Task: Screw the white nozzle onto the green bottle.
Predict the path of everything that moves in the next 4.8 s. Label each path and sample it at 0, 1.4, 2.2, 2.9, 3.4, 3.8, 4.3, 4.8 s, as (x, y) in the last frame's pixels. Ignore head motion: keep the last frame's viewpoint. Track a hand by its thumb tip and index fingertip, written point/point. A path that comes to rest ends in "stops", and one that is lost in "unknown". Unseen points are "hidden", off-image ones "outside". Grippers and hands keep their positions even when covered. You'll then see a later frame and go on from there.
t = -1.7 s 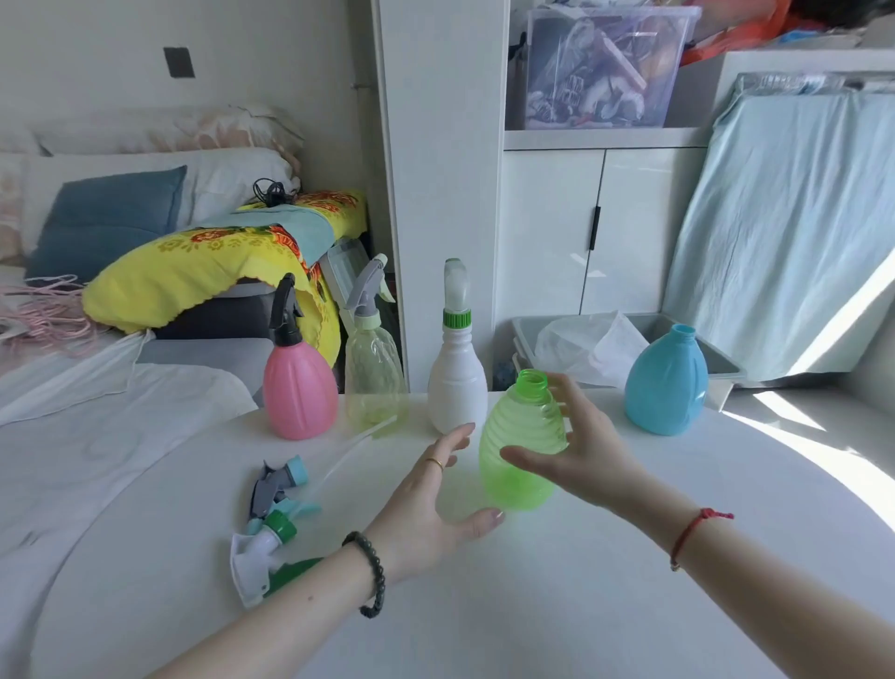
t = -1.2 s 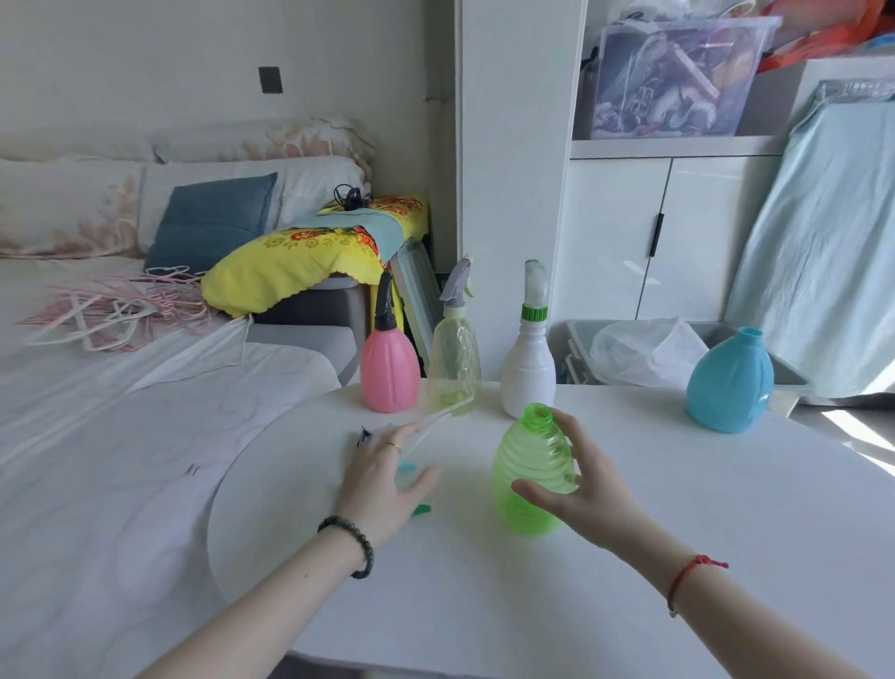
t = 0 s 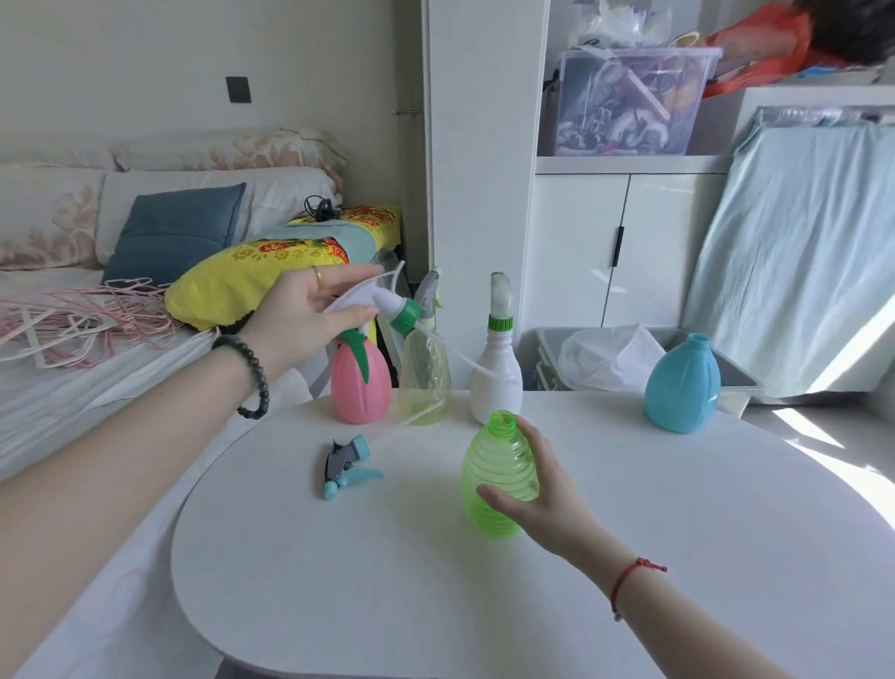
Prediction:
white nozzle with green trigger: (375, 304) (453, 244) (493, 385) (500, 385) (505, 386) (509, 389) (511, 390) (492, 378)
left hand: (373, 309)/(384, 260) (455, 243)/(480, 216) (498, 391)/(522, 372) (495, 407)/(450, 326) (497, 497)/(480, 446) stops
right hand: (476, 489)/(500, 422) (478, 487)/(504, 415) (475, 486)/(502, 413) (483, 424)/(495, 416) (500, 418)/(506, 419) (481, 420)/(493, 419) (478, 424)/(503, 418) (486, 408)/(515, 356)

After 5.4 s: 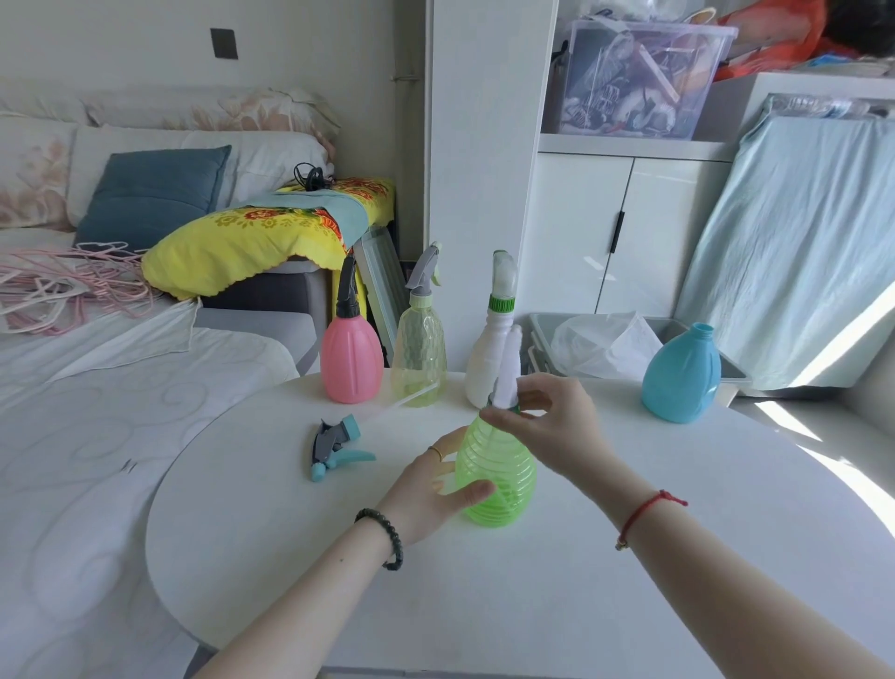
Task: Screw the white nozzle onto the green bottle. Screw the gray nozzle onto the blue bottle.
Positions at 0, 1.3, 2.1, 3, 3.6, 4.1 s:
green ribbed bottle: (495, 469) (495, 468) (492, 473) (503, 471) (574, 377) (574, 373)
white nozzle with green trigger: (508, 374) (524, 374) (513, 376) (517, 378) (583, 301) (587, 303)
left hand: (502, 486)/(483, 426) (513, 374)/(523, 350) (494, 428)/(468, 374) (486, 477)/(469, 421) (573, 376)/(549, 344) (565, 388)/(532, 354)
right hand: (478, 411)/(494, 402) (475, 416)/(498, 393) (486, 408)/(474, 403) (498, 476)/(521, 424) (573, 388)/(588, 348) (662, 355)/(716, 314)

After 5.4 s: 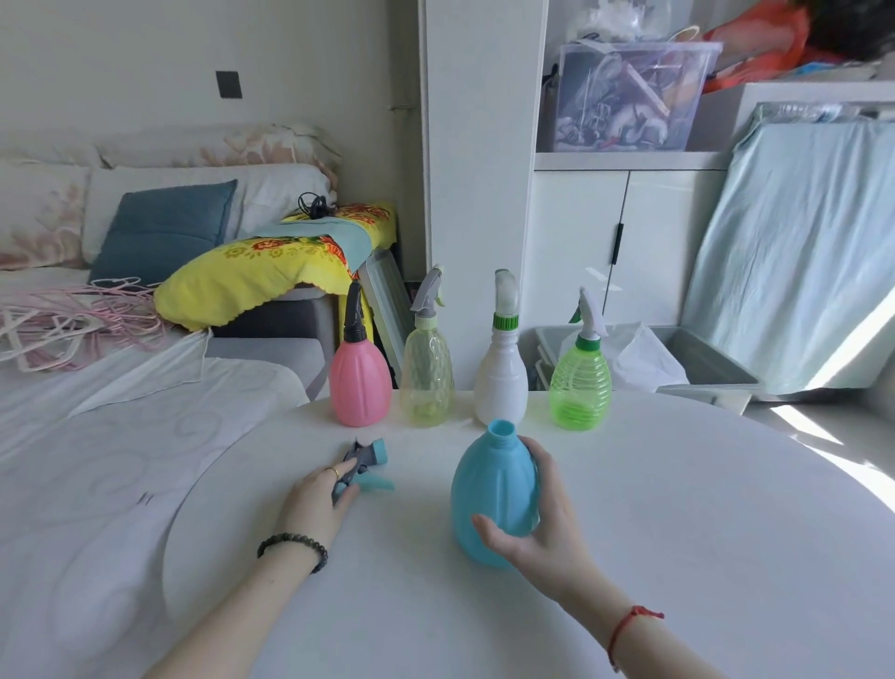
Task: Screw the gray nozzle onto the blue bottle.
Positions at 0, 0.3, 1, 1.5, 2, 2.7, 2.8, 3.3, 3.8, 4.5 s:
gray nozzle with blue trigger: (358, 465) (340, 458) (392, 315) (495, 400) (486, 403) (501, 393) (501, 393) (518, 403) (504, 392) (512, 393)
left hand: (355, 481)/(352, 452) (331, 479)/(327, 461) (340, 342)/(350, 311) (442, 393)/(483, 382) (478, 415)/(469, 325) (514, 511)/(490, 443) (516, 511)/(490, 445) (515, 506)/(490, 443) (518, 509)/(491, 444) (519, 513)/(490, 446)
right hand: (471, 522)/(508, 439) (469, 520)/(508, 439) (470, 520)/(514, 440) (469, 516)/(513, 438) (489, 417)/(512, 347) (518, 350)/(477, 335) (525, 362)/(459, 357) (495, 398)/(498, 388) (508, 359)/(498, 363) (512, 410)/(476, 357)

